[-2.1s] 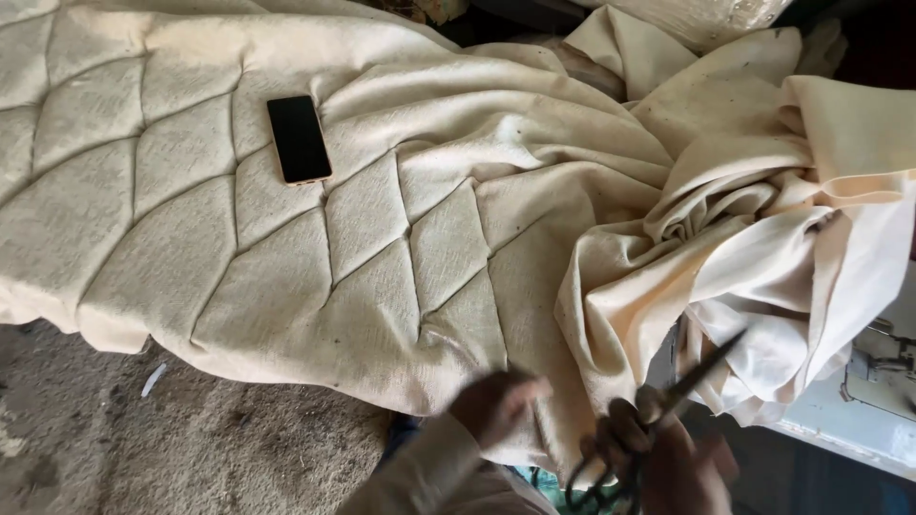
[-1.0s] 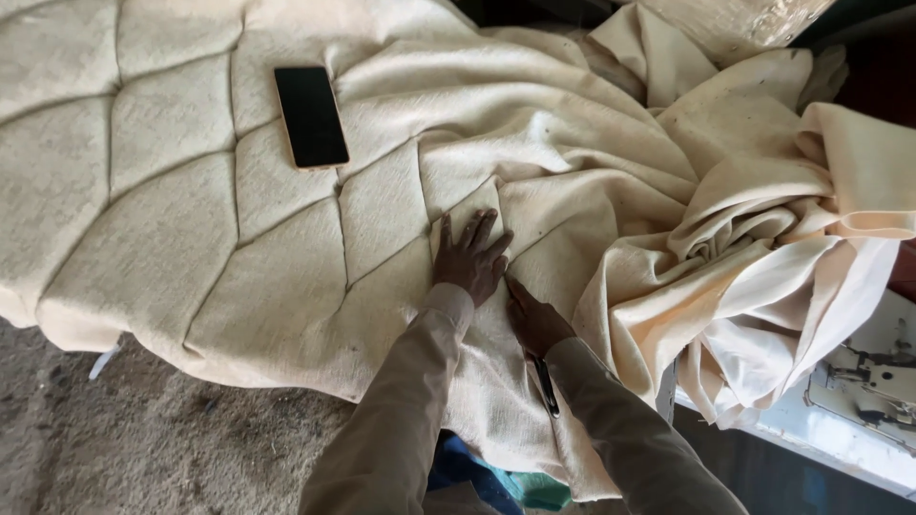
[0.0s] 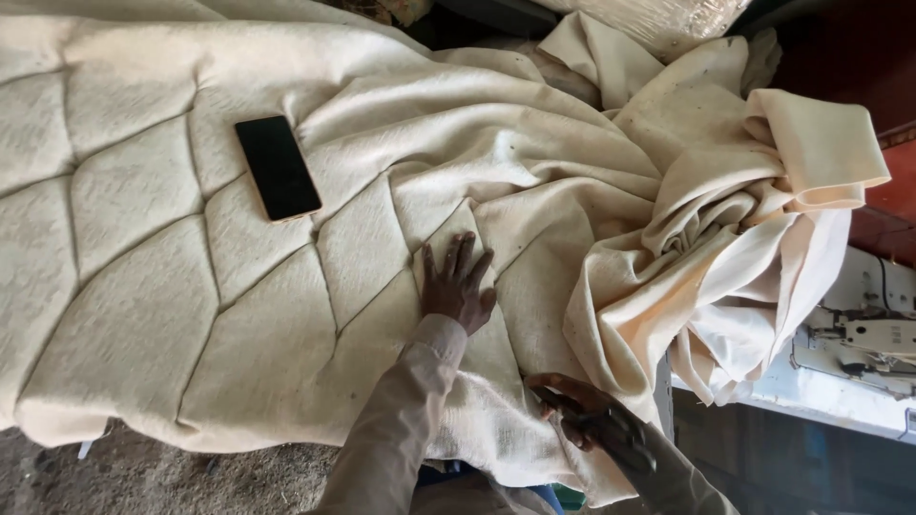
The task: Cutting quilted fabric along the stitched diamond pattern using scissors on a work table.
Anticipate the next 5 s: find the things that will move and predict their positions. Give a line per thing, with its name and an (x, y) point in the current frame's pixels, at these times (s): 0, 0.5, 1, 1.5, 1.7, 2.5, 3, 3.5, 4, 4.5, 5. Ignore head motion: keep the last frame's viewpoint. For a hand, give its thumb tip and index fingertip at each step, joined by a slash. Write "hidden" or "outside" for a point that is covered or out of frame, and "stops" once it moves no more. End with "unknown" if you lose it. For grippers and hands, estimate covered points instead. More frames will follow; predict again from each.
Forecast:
black-handled scissors: (590, 422) (585, 325) (536, 188) (490, 178) (477, 148) (542, 88) (503, 176) (494, 156) (488, 153) (545, 127) (546, 140)
cream quilted fabric: (411, 257) (411, 257) (411, 257) (411, 257) (411, 257) (411, 257) (406, 260) (406, 262) (398, 274) (401, 269) (405, 266)
left hand: (494, 292)/(492, 250) (499, 325)/(494, 294) (509, 331)/(508, 293) (507, 328)/(509, 304) (507, 326)/(506, 301) (481, 257)/(473, 235) (482, 221)/(479, 195) (477, 224)/(475, 195) (461, 235)/(455, 225) (459, 222)/(453, 220) (469, 232)/(462, 220)
right hand: (555, 379)/(529, 382) (554, 329)/(551, 345) (530, 165)/(519, 167) (473, 160)/(476, 170) (458, 132)/(466, 143) (527, 64)/(519, 67) (488, 182)/(494, 172) (482, 157)/(487, 146) (479, 155)/(479, 146) (528, 143)/(537, 141) (533, 146)/(541, 141)

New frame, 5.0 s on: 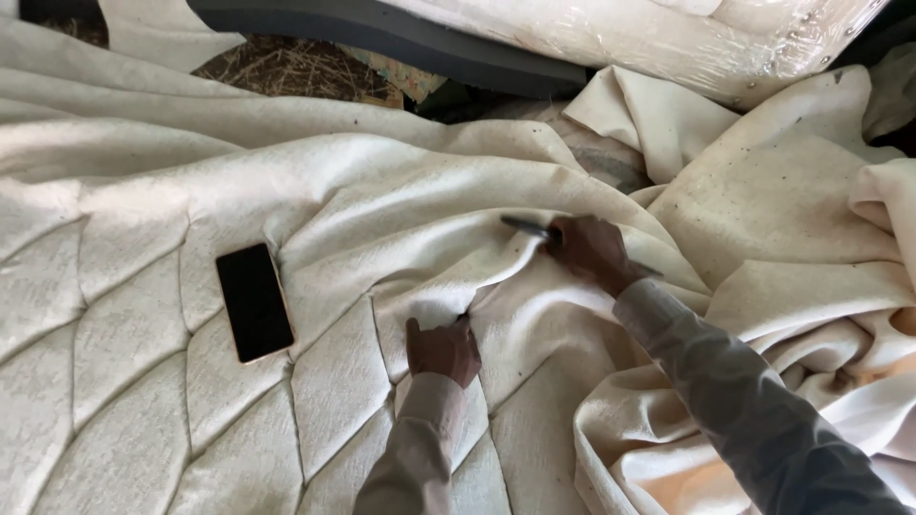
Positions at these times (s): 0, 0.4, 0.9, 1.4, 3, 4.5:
black-handled scissors: (558, 237) (518, 218) (479, 230) (441, 205) hidden outside
cream quilted fabric: (392, 386) (389, 385) (394, 384) (399, 384) (391, 358) (403, 362)
left hand: (466, 345)/(464, 325) (469, 342)/(465, 320) (470, 343)/(466, 321) (470, 338)/(467, 318) (463, 314)/(461, 269) (462, 313)/(457, 264)
right hand: (541, 247)/(554, 237) (507, 222)/(517, 210) (458, 257)/(472, 239) (437, 206)/(442, 200) unknown

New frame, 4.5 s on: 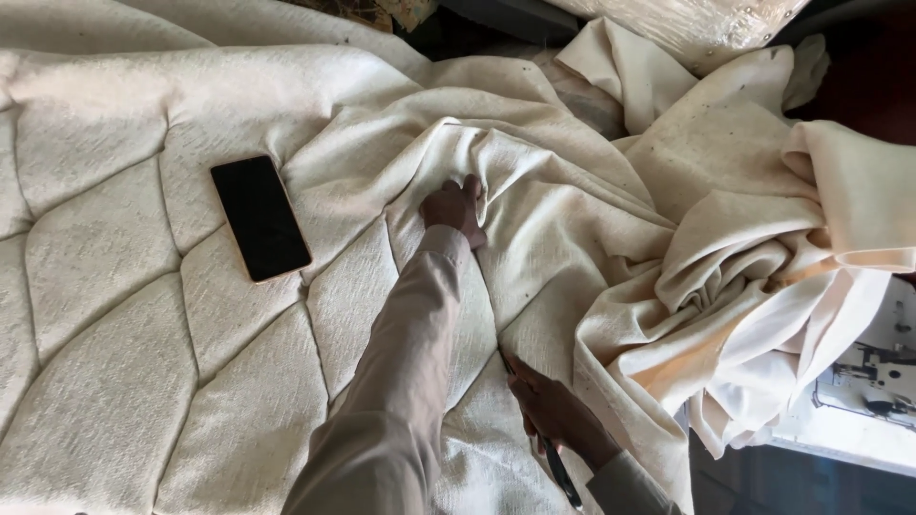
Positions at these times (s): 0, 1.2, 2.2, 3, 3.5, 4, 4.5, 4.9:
black-handled scissors: (541, 432) outside (451, 492) (567, 495) (549, 449) outside outside outside
left hand: (474, 239)/(469, 192) (488, 369)/(495, 329) (436, 392)/(456, 363) (482, 369)/(481, 345) (499, 337)/(495, 318) (498, 331)/(498, 308) (499, 338)/(520, 261) (506, 332)/(520, 256)
right hand: (511, 377)/(507, 352) (560, 485)/(545, 445) (446, 446)/(466, 407) (554, 449)/(543, 409) (539, 403)/(530, 381) (565, 494)/(543, 464) (563, 490)/(542, 458) (567, 485)/(544, 454)

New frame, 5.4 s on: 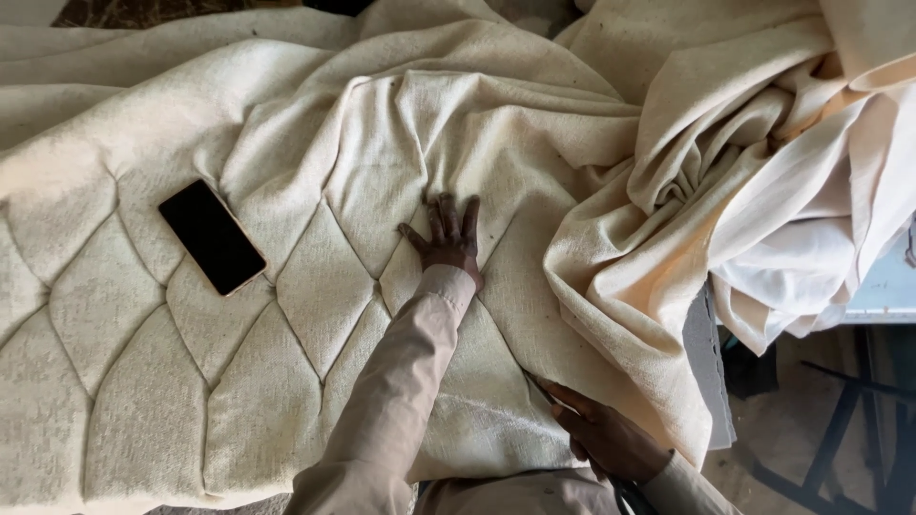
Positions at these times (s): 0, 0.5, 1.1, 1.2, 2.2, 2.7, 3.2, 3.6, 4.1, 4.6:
black-handled scissors: (590, 445) (619, 418) (491, 263) (491, 260) (482, 257) (478, 253) (478, 253) (478, 254) (500, 292) (488, 303)
left hand: (478, 277)/(474, 199) (486, 321)/(479, 297) (490, 334)/(482, 303) (491, 334)/(483, 305) (498, 354)/(479, 322) (499, 357)/(479, 324) (469, 395)/(452, 368) (471, 396)/(455, 374) stops
right hand: (555, 409)/(542, 384) (585, 385)/(579, 358) (467, 282)/(480, 252) (470, 283)/(482, 246) (477, 282)/(468, 237) (480, 278)/(470, 240) (478, 279)/(469, 241) (479, 281)/(470, 241) (485, 295)/(480, 279) (475, 301)/(475, 278)

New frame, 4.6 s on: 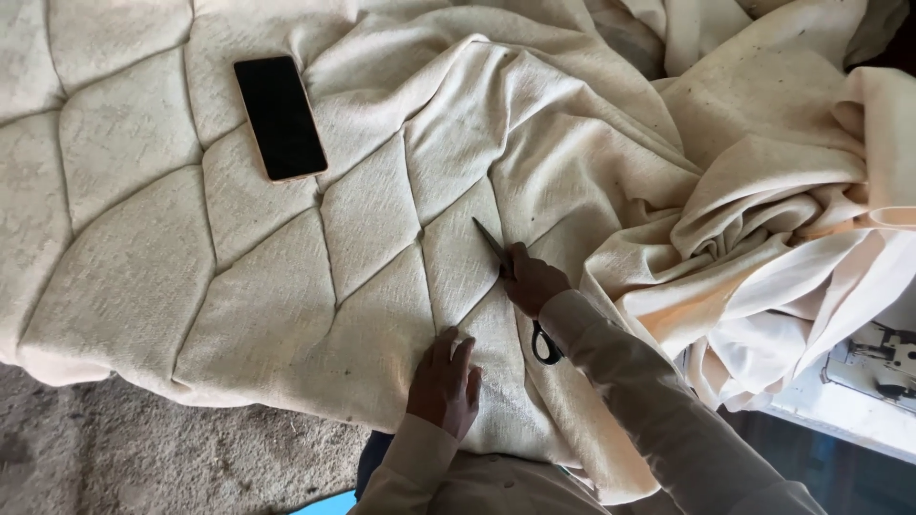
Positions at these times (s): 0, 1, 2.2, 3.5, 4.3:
black-handled scissors: (517, 286) (514, 292) (518, 284) (526, 423) (434, 462)
left hand: (476, 366)/(470, 341) (433, 389)/(443, 339) (410, 466)/(400, 443) (385, 407)/(418, 396) (337, 428)/(364, 408)
right hand: (507, 280)/(510, 260) (507, 284)/(509, 264) (510, 286)/(517, 265) (497, 399)/(511, 375) (440, 410)/(441, 381)

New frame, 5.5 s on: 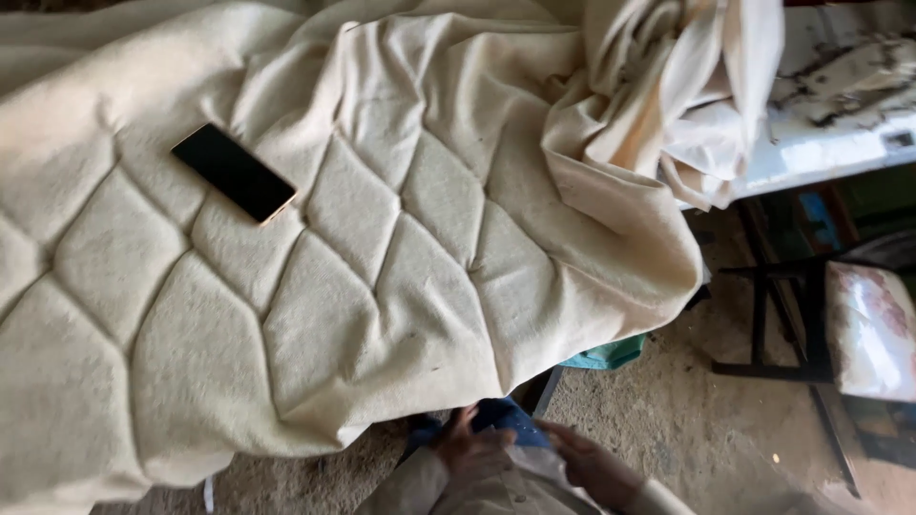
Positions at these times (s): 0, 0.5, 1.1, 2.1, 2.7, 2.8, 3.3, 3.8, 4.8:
black-handled scissors: (570, 455) (574, 354) (563, 367) (615, 396) (637, 335) (637, 325) (602, 303) (552, 326) (544, 326)
left hand: (508, 434)/(481, 402) (509, 346)/(496, 348) (507, 369)/(497, 359) (466, 298)/(476, 259) (483, 257)/(471, 246) (475, 267)/(472, 251) (477, 274)/(478, 257) (496, 264)/(481, 266) (482, 252)/(477, 257)
right hand: (552, 440)/(532, 423) (548, 316)/(528, 290) (525, 344)/(505, 322) (608, 391)/(585, 366) (612, 320)/(584, 317) (613, 311)/(585, 307) (576, 283)/(561, 283) (518, 308)/(535, 310) (516, 307)/(526, 306)

